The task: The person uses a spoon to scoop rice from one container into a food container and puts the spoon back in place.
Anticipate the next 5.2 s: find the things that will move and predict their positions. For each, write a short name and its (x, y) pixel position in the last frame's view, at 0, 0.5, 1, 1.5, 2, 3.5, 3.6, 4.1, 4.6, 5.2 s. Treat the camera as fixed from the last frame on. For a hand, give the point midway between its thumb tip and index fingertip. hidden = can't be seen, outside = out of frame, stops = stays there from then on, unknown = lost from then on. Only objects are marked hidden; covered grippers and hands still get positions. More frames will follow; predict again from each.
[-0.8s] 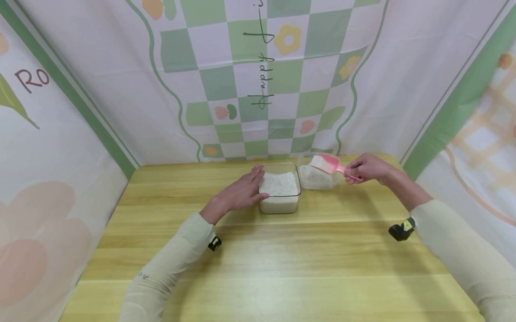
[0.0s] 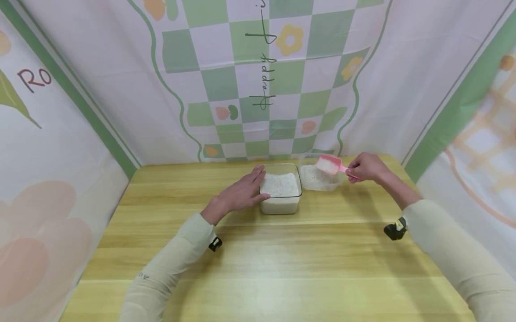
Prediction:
pink plastic scoop: (333, 165) (333, 167) (335, 168) (335, 168) (333, 170) (290, 174) (289, 174) (280, 178) (281, 185) (278, 184)
right hand: (358, 173) (359, 174) (361, 175) (361, 175) (359, 174) (322, 175) (319, 174) (309, 175) (305, 183) (303, 186)

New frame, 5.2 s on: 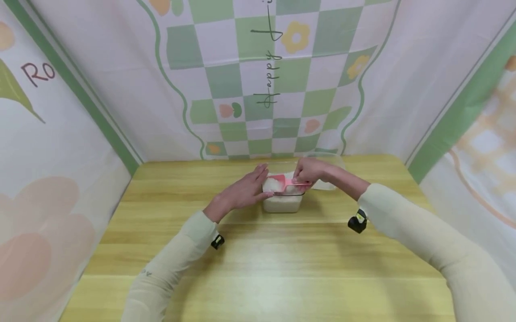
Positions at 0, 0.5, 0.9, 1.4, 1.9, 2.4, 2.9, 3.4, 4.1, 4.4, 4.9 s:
pink plastic scoop: (281, 182) (285, 181) (290, 181) (298, 176) (310, 168) (329, 165) (344, 164) (349, 162) (352, 164) (355, 163) (356, 166)
right hand: (306, 185) (313, 186) (317, 187) (325, 185) (339, 179) (357, 176) (370, 174) (373, 173) (376, 174) (378, 174) (382, 176)

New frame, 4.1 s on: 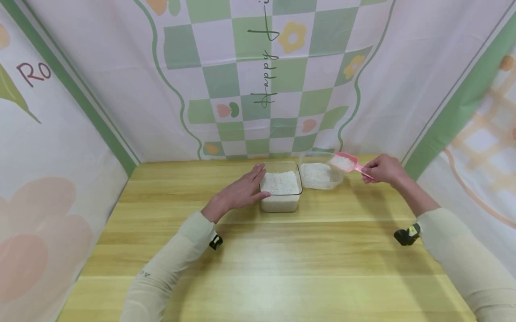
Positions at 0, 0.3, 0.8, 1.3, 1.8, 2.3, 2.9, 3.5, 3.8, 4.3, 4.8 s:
pink plastic scoop: (349, 163) (352, 162) (353, 165) (353, 166) (353, 168) (350, 170) (343, 168) (337, 168) (335, 167) (333, 166) (329, 165)
right hand: (373, 172) (375, 173) (378, 175) (380, 175) (379, 177) (377, 177) (369, 175) (365, 173) (363, 172) (361, 171) (356, 167)

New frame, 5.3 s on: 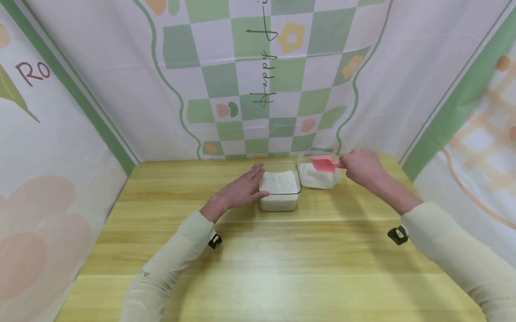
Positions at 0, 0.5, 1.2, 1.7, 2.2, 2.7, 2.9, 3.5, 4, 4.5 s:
pink plastic scoop: (326, 164) (319, 160) (292, 167) (281, 173) (288, 181) (286, 184) (283, 184) (283, 182) (288, 180) (298, 175)
right hand: (357, 168) (349, 165) (323, 167) (306, 173) (312, 175) (314, 184) (308, 185) (310, 185) (317, 185) (326, 184)

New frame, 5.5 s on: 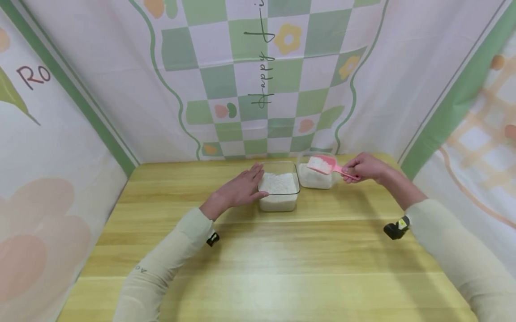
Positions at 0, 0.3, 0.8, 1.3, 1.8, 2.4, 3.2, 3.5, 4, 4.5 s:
right hand: (353, 173) (352, 174) (350, 171) (349, 168) (348, 165) (352, 165) (356, 167) (358, 166) (361, 167) (356, 160)

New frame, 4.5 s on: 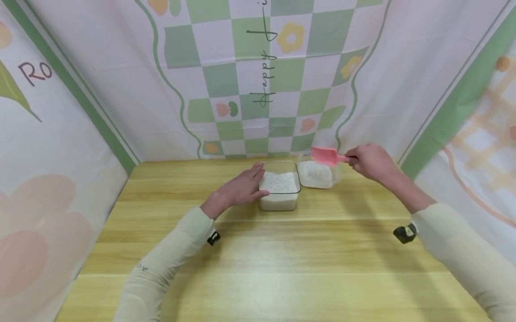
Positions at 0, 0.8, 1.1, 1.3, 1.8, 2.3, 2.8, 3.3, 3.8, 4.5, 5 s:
pink plastic scoop: (328, 157) (285, 170) (278, 172) (278, 176) (274, 183) (279, 181) (287, 179) (297, 173) (319, 161) (339, 165) (342, 167)
right hand: (357, 160) (315, 168) (308, 170) (304, 174) (299, 186) (305, 184) (315, 185) (325, 181) (345, 172) (365, 174) (368, 174)

